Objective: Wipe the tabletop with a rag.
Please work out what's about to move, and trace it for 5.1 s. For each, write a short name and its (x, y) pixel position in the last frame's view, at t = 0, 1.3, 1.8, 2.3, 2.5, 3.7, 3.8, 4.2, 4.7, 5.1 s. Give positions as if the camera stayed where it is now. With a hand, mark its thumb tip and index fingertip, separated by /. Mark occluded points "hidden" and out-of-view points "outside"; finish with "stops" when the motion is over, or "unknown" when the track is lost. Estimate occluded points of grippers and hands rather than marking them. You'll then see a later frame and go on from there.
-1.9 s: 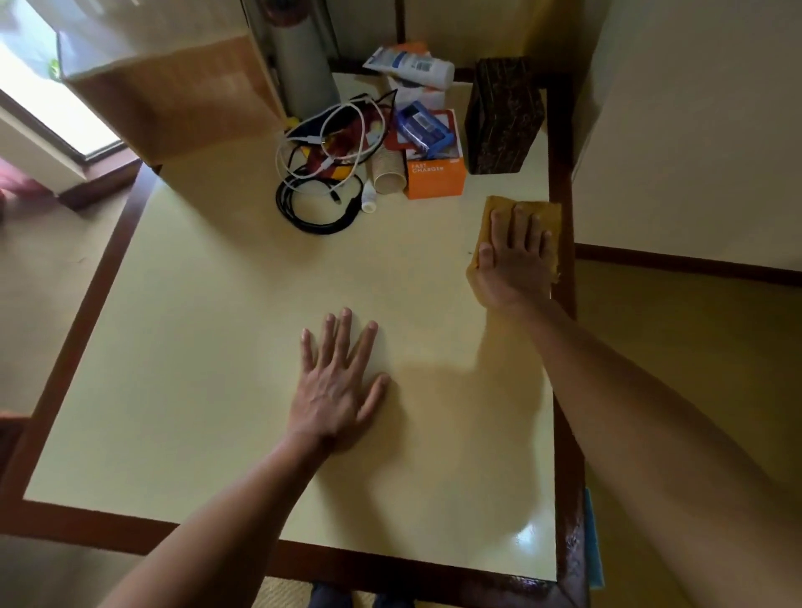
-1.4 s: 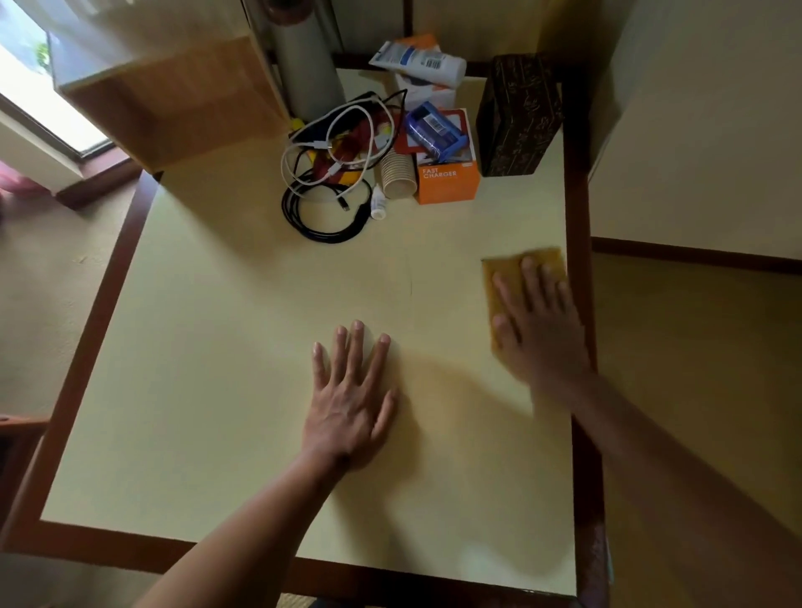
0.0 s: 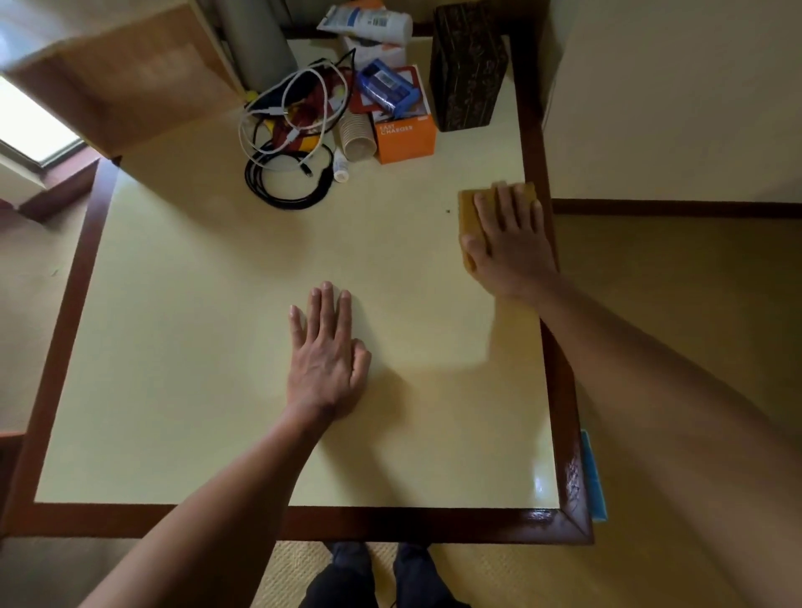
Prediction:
yellow rag: (499, 226) (512, 459) (507, 408) (402, 331) (336, 395) (153, 360) (149, 310) (104, 254) (178, 361) (217, 424)
left hand: (357, 342)/(340, 293) (365, 336)/(346, 291) (370, 338)/(349, 294) (304, 328)/(303, 292) (221, 344)/(223, 309) (91, 393)/(79, 346) (91, 393)/(79, 347) (80, 389)/(76, 346) (74, 386)/(75, 346) (59, 393)/(42, 352)
right hand: (468, 232)/(484, 191) (486, 475)/(500, 421) (474, 412)/(506, 371) (371, 336)/(396, 295) (310, 416)/(313, 364) (118, 371)/(144, 326) (114, 321)/(141, 280) (83, 270)/(89, 233) (148, 374)/(170, 329) (185, 435)/(219, 390)

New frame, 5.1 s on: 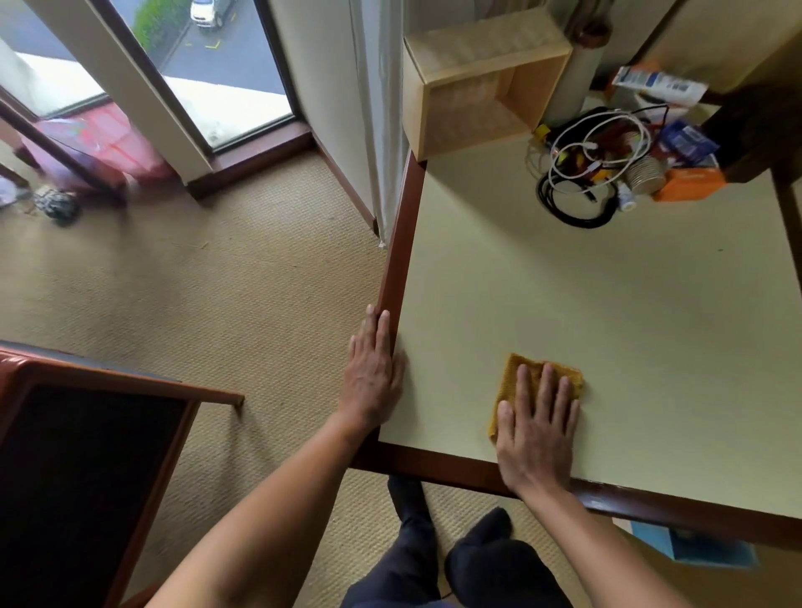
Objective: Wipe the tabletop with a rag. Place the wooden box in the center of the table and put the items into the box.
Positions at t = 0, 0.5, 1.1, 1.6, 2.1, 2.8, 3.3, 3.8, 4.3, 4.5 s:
yellow rag: (536, 401) (406, 404) (411, 396) stops
wooden box: (482, 83) (482, 83) (482, 83) (487, 73) (474, 70) (607, 301) (655, 330) stops
left hand: (399, 350)/(382, 313) (361, 385)/(366, 366) (424, 227)/(425, 217) (462, 107)/(420, 90) (443, 92)/(412, 58) (553, 286)/(522, 211) (626, 318)/(594, 257) (682, 225)/(649, 192) (684, 91)/(690, 70) (665, 101)/(685, 62)
right hand: (508, 406)/(530, 372) (374, 422)/(390, 383) (515, 215)/(505, 203) (569, 70)/(576, 61) (566, 49)/(580, 3) (732, 291)/(782, 246) (770, 326)/outside (784, 231)/outside (692, 170)/(748, 137) (684, 172)/(736, 145)

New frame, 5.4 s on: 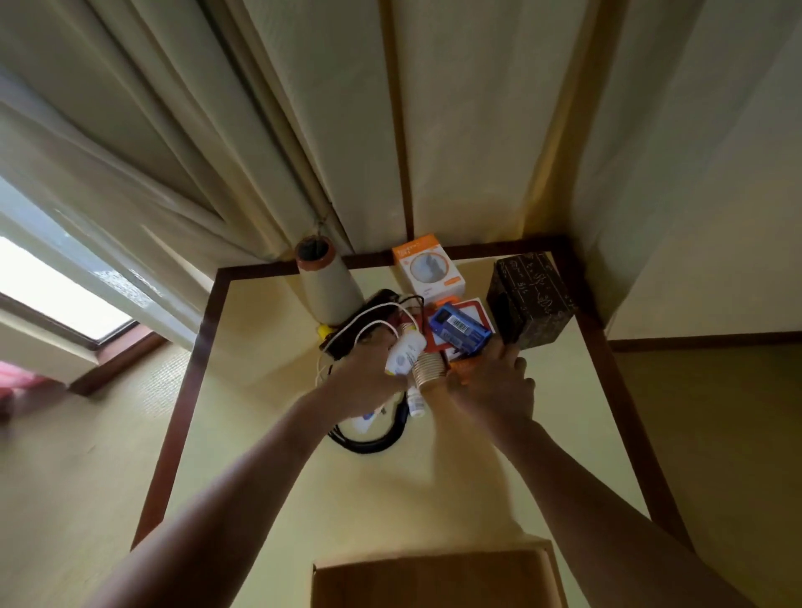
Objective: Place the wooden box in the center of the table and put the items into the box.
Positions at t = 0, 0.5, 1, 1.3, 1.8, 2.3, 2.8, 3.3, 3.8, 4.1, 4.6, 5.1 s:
white lotion tube: (391, 372) (370, 403) stops
orange and white charger box: (429, 270) (437, 274) (436, 270) (450, 232) (361, 374) outside outside outside outside outside outside outside
orange and white charger box: (465, 357) (466, 361) (466, 362) (471, 358) (503, 370) outside outside outside outside outside outside outside
left hand: (410, 379)/(395, 345) (437, 265)/(438, 248) (460, 296)/(438, 245) (472, 223)/(453, 222) (334, 381)/(362, 372) outside (385, 590)/outside outside/(389, 606) outside/(354, 588) outside/(381, 588) outside/(411, 580) outside/(413, 571)
right hand: (449, 372)/(496, 339) (448, 371)/(494, 337) (448, 371)/(494, 335) (445, 365)/(501, 329) (480, 417)/(552, 346) outside outside outside outside/(497, 603) outside outside outside

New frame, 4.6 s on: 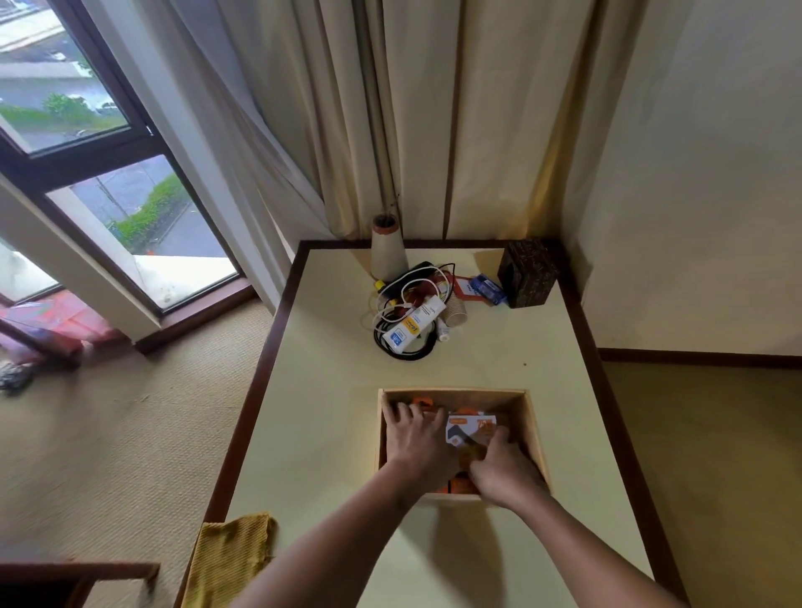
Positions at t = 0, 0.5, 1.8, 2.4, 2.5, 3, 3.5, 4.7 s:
white lotion tube: (415, 323) (415, 323) (413, 306) (412, 310) (428, 363) (447, 436) (441, 442) hidden
stack of paper cups: (454, 311) (454, 311) (465, 291) (448, 402) (446, 441) (441, 475) (441, 475) hidden
left hand: (458, 447)/(441, 413) (440, 448)/(443, 406) (420, 327)/(401, 315) (417, 350)/(406, 322) (422, 400)/(416, 365) (427, 451)/(430, 415) (422, 454)/(435, 423) (395, 291)/(398, 281)
right hand: (469, 458)/(496, 433) (471, 460)/(491, 432) (452, 286)/(468, 292) (487, 387)/(497, 371) (481, 422)/(492, 410) (473, 476)/(484, 454) (465, 470)/(480, 448) (424, 307)/(420, 301)

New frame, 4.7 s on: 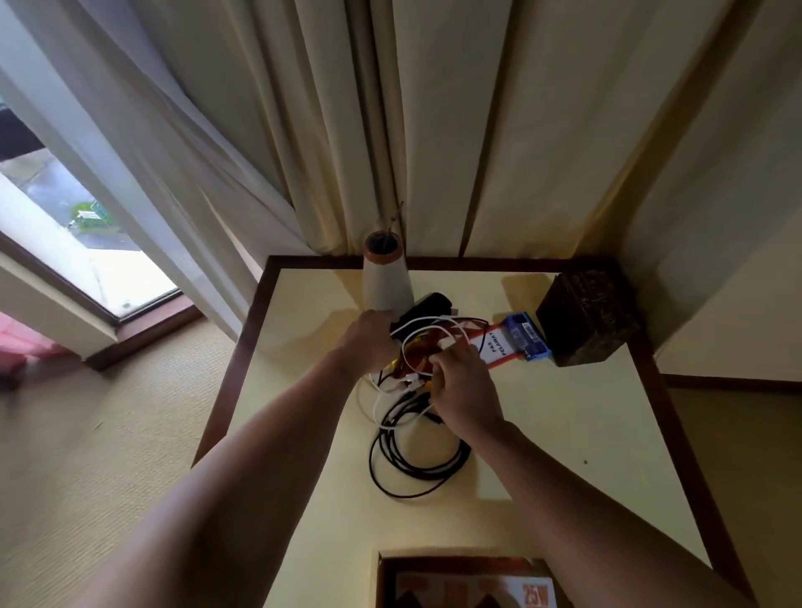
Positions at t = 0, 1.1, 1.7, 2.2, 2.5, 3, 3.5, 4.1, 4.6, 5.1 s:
black remote control: (414, 318) (387, 337) (391, 333) (410, 329) (405, 300) outside outside outside outside outside
small orange packet: hidden (418, 385) (416, 375) (434, 361) (441, 329) (588, 544) outside outside outside outside
white cable: (424, 364) (413, 391) (419, 443) stops
left hand: (397, 343)/(401, 325) (385, 351)/(373, 356) (387, 365)/(380, 345) (393, 357)/(389, 327) (402, 332)/(393, 308) outside/(464, 544) outside/(480, 562) outside/(486, 556) outside/(471, 554) outside/(473, 568)
right hand: (439, 371)/(433, 360) (429, 348)/(423, 342) (400, 386)/(421, 353) (413, 361)/(431, 358) (442, 313)/(446, 318) (593, 530)/(591, 530) outside outside outside outside

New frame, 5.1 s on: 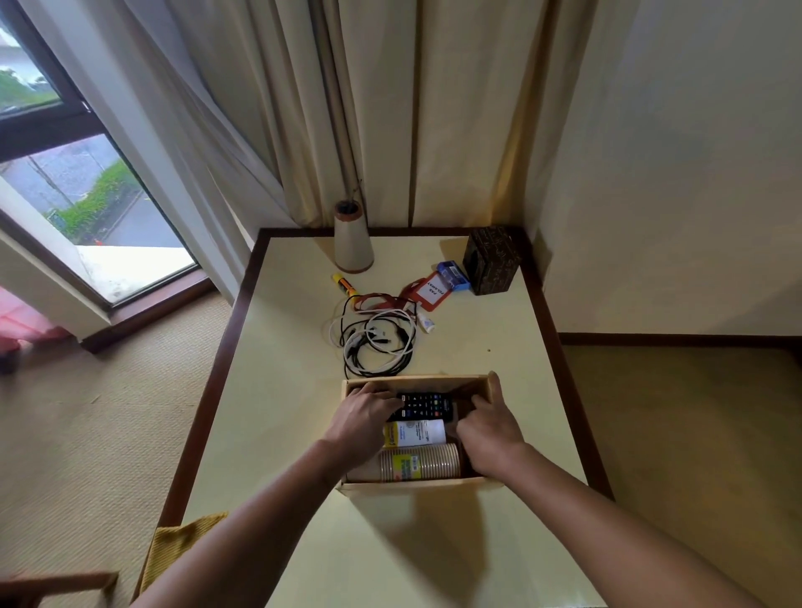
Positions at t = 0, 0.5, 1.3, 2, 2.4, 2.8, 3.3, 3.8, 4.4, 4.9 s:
blue plastic pack: (452, 276) (452, 276) (450, 269) (477, 310) (476, 418) (469, 436) (474, 453) stops
small white bottle: (425, 321) (425, 321) (411, 307) (431, 329) (445, 371) (450, 377) (455, 389) hidden hidden hidden
left hand: (381, 415)/(406, 392) (400, 370)/(413, 360) (433, 326)/(421, 307) (440, 333)/(436, 319) (446, 373)/(449, 357) (443, 377)/(449, 364) (449, 387)/(457, 382) (468, 408)/(467, 414) (466, 413)/(469, 415) (361, 335)/(361, 329)
right hand: (478, 440)/(470, 438) (469, 365)/(461, 370) (447, 284)/(449, 270) (480, 305)/(484, 287) (478, 414)/(459, 401) (473, 424)/(453, 393) (484, 444)/(463, 411) (496, 400)/(481, 393) (497, 402)/(486, 389) (444, 352)/(440, 340)

